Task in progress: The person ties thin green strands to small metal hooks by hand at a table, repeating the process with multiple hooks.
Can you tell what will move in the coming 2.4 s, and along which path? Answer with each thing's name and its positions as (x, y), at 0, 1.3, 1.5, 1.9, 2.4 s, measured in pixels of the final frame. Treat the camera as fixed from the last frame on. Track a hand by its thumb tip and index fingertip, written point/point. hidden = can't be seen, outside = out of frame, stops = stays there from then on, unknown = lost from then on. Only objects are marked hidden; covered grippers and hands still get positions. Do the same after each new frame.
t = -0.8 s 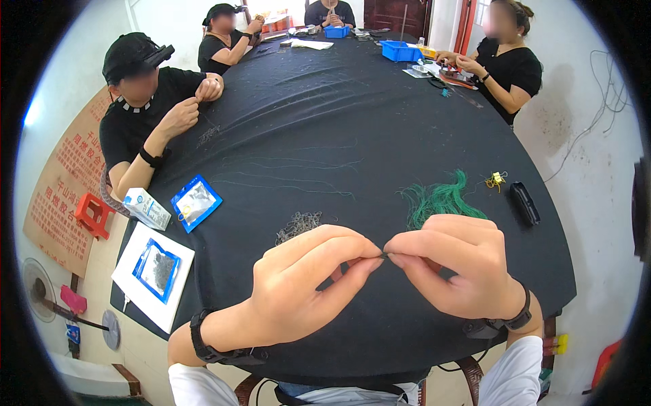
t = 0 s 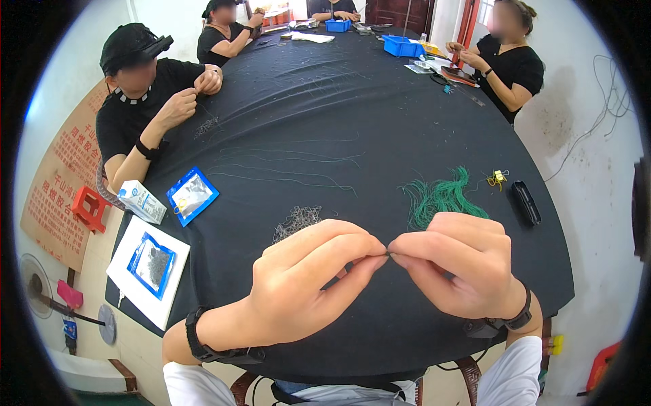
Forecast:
thin green strand: (388, 253) (386, 252) (384, 252) (381, 248) (307, 137)
small metal hook: (389, 254) (385, 253) (385, 253) (382, 248) (398, 193)
left hand: (369, 257)/(375, 243) (367, 257)/(375, 242) (365, 256)/(374, 245) (363, 250)/(373, 240) (216, 119)/(233, 119)
right hand: (407, 258)/(404, 241) (399, 255)/(396, 250) (398, 254)/(395, 249) (393, 248)/(393, 242) (407, 190)/(403, 196)

